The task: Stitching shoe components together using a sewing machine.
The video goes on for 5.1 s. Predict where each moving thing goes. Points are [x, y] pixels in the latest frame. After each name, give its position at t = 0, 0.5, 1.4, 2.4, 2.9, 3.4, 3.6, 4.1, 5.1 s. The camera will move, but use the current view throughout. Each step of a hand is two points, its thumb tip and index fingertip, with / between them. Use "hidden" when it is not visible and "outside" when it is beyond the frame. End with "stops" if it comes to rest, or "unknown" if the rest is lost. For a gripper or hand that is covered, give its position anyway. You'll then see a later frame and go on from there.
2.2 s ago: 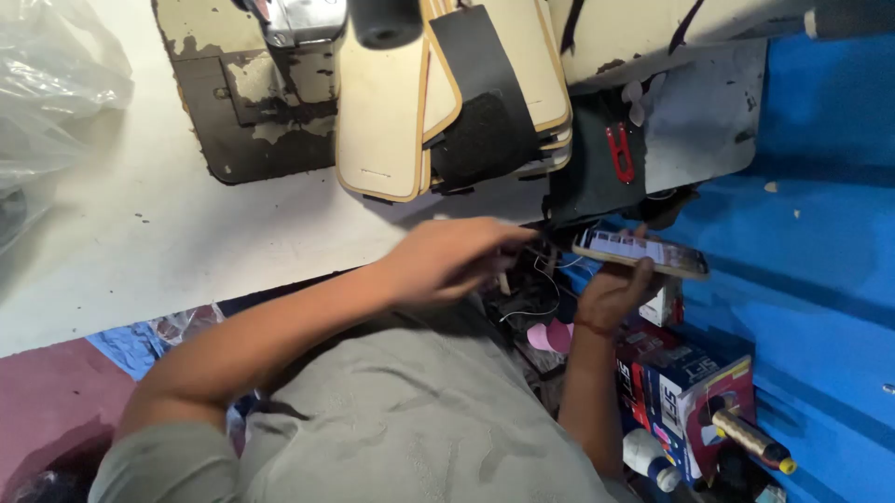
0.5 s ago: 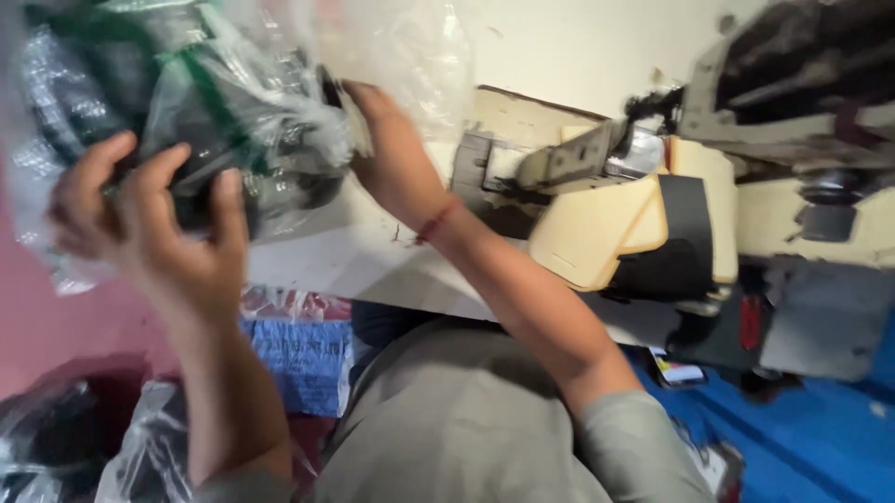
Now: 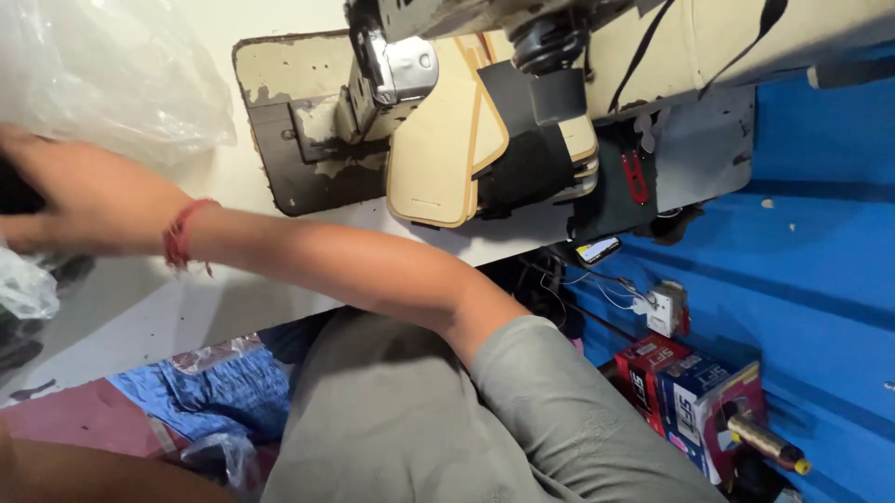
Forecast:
clear plastic bag with green print: [21, 300] outside outside outside outside stops
stack of black fabric pieces: hidden hidden outside [87, 147] [213, 297] [309, 294] [306, 297] [323, 268] [320, 265]
black fabric piece: [523, 147] [523, 147] [523, 147] [523, 147] [523, 147] [523, 147] [523, 147] [523, 147] [345, 277]
right hand: [12, 227]/outside outside [45, 154]/[14, 87] [186, 187]/[218, 150] [291, 375]/[244, 311] [332, 316]/[328, 241] [326, 306]/[321, 242] [414, 224]/[434, 183] [380, 293]/[394, 269]

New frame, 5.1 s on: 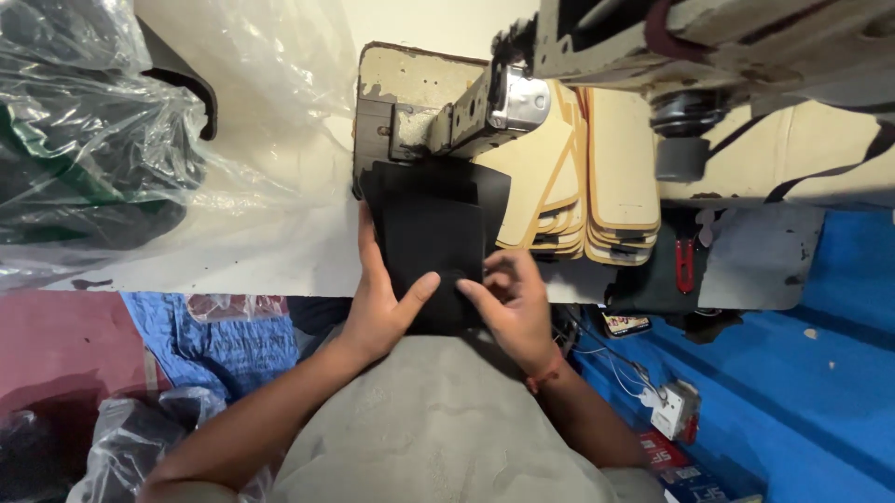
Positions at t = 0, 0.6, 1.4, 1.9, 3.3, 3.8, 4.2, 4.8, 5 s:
stack of black fabric pieces: [431, 238] [471, 310] stops
black fabric piece: [434, 258] [449, 269] hidden hidden hidden hidden hidden hidden hidden
cream panel with tan edging: [522, 203] [529, 193] [459, 278] [442, 272] [456, 198] [447, 171] [450, 162] stops
left hand: [430, 274]/[364, 204] [431, 265]/[417, 222] [428, 268]/[421, 230] [387, 239]/[420, 213] [428, 156]/[431, 116] [420, 119]/[425, 87] [425, 108]/[425, 75] [425, 114]/[422, 73] [434, 163]/[425, 114]
right hand: [466, 284]/[486, 268] [514, 197]/[544, 188] [513, 308]/[525, 283] [492, 298]/[509, 268] [516, 221]/[497, 217] [505, 202]/[478, 198] [505, 195]/[485, 210] [511, 191]/[485, 199] [521, 196]/[504, 187]

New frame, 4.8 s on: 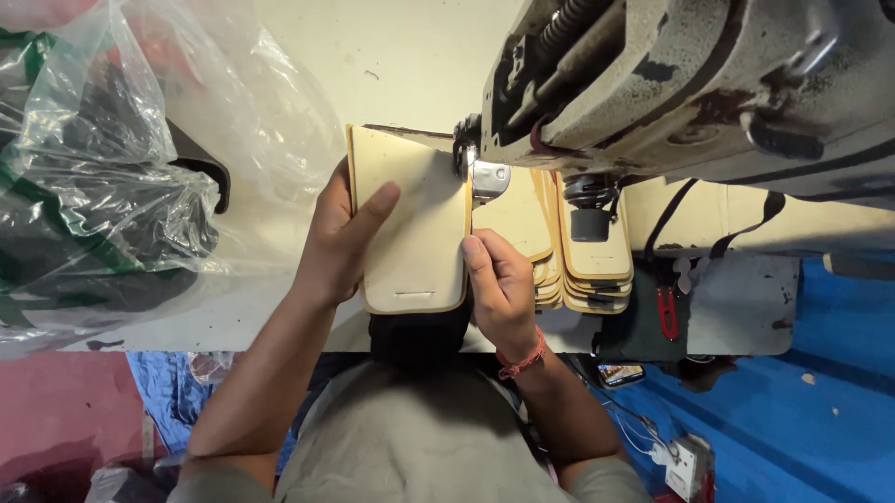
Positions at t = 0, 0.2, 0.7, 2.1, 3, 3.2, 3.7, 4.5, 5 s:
cream panel with tan edging: [411, 222] [412, 221] [409, 220] [406, 211] [410, 187] [409, 180] [408, 158] [407, 129] [399, 110]
left hand: [392, 188]/[393, 156] [404, 225]/[398, 186] [402, 217]/[400, 179] [393, 240]/[401, 213] [401, 218]/[410, 195] [400, 209]/[412, 189] [401, 184]/[413, 164] [398, 156]/[410, 134] [397, 135]/[406, 114]
right hand: [470, 244]/[451, 252] [478, 248]/[465, 241] [788, 253]/[850, 250] [457, 296]/[446, 300] [462, 267]/[439, 276] [463, 259]/[437, 268] [466, 236]/[443, 251] [464, 224]/[445, 239] [440, 285]/[427, 283]

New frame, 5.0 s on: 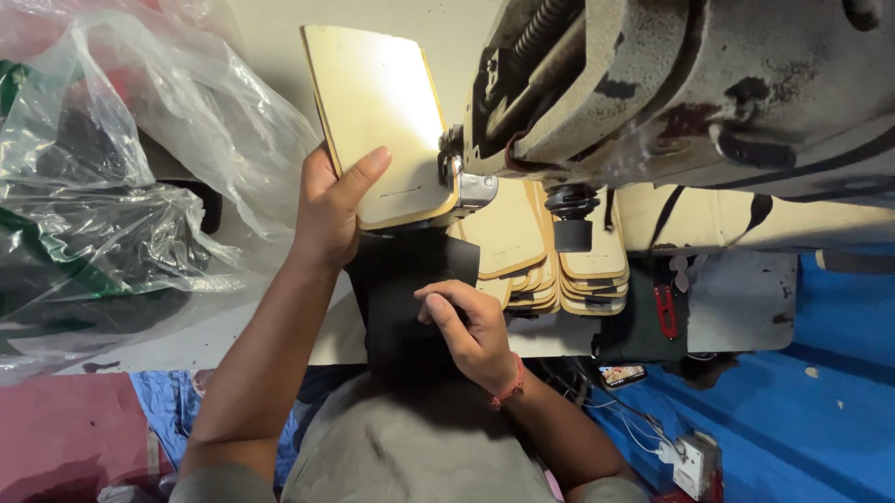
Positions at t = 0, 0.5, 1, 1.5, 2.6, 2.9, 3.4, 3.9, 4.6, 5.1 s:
cream panel with tan edging: [382, 129] [360, 164] [353, 167] [354, 185] [353, 192] [353, 192] [354, 180] [351, 164] [357, 170] [354, 187]
left hand: [380, 154]/[389, 132] [369, 183]/[371, 163] [381, 199]/[375, 165] [387, 208]/[374, 178] [389, 220]/[384, 205] [378, 216]/[376, 200] [380, 202]/[376, 197] [380, 180]/[371, 173] [363, 186]/[364, 185] [406, 270]/[414, 283]
right hand: [431, 299]/[419, 297] [431, 308]/[422, 304] [430, 314]/[422, 308] stops

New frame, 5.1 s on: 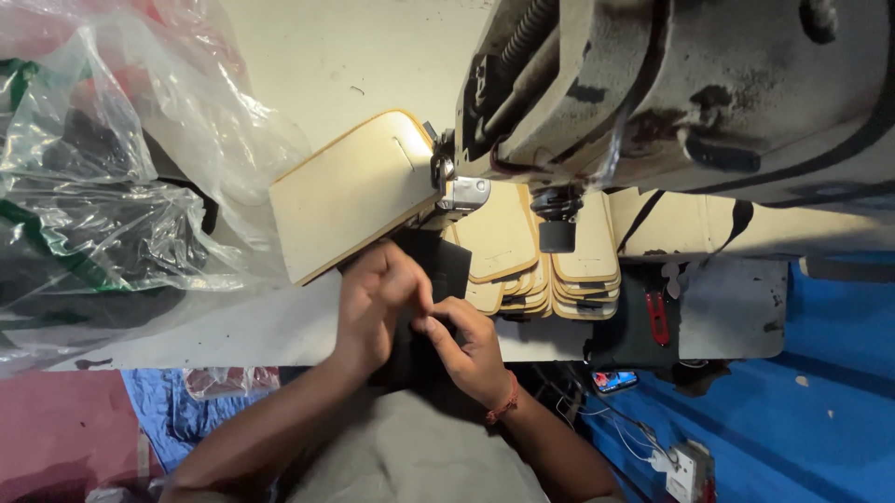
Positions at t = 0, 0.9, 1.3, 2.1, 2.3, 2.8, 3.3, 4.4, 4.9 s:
cream panel with tan edging: [355, 193] [382, 250] [377, 243] [394, 247] [395, 249] [398, 246] [400, 238] [393, 196] [388, 162]
left hand: [404, 274]/[412, 287] [389, 196]/[379, 154] [388, 192]/[379, 150] [389, 200]/[399, 168] [393, 215]/[415, 181] [395, 212]/[411, 178] [396, 213]/[405, 178] [400, 243]/[374, 189] [394, 207]/[373, 157]
right hand: [428, 324]/[423, 315] [437, 298]/[418, 268] [424, 279]/[404, 270] [435, 309]/[433, 325] [433, 320]/[426, 327] [438, 328]/[430, 332] [451, 323]/[432, 329] [454, 281]/[437, 297] [451, 253]/[432, 259]

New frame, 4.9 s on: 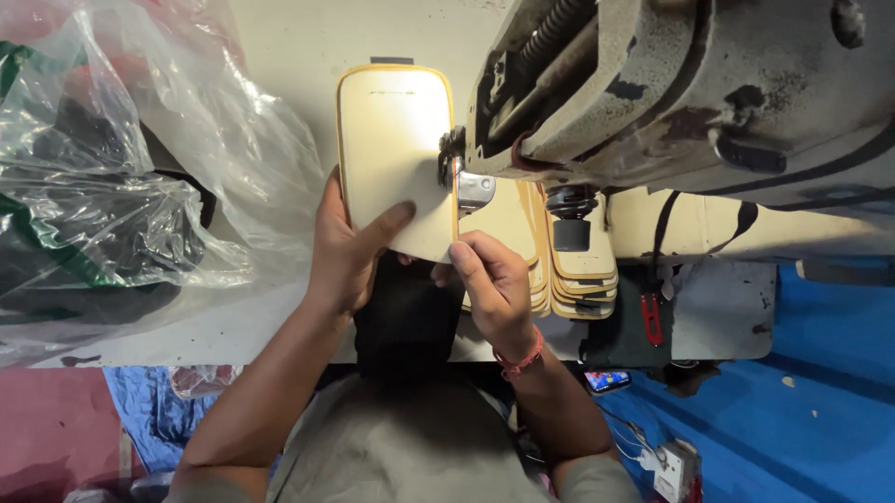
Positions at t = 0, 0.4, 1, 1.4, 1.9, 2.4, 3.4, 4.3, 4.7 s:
black fabric piece: hidden hidden hidden hidden [393, 82] [399, 45] hidden hidden hidden
cream panel with tan edging: [397, 161] [394, 131] [383, 86] [387, 71] [416, 119] [402, 104] hidden hidden hidden
left hand: [405, 206]/[382, 155] [401, 172]/[375, 128] [397, 138]/[371, 90] [395, 125]/[375, 76] [345, 104]/[361, 86] [355, 85]/[377, 43] [464, 101]/[474, 84] [457, 74]/[453, 83] [441, 62]/[440, 54]
right hand: [459, 252]/[439, 258] [770, 264]/[820, 251] [761, 266]/[782, 256] [783, 267]/[800, 246] [788, 254]/[807, 243] [765, 237]/[795, 231] [564, 154]/[558, 163] [530, 160]/[557, 137] [539, 175]/[558, 152]

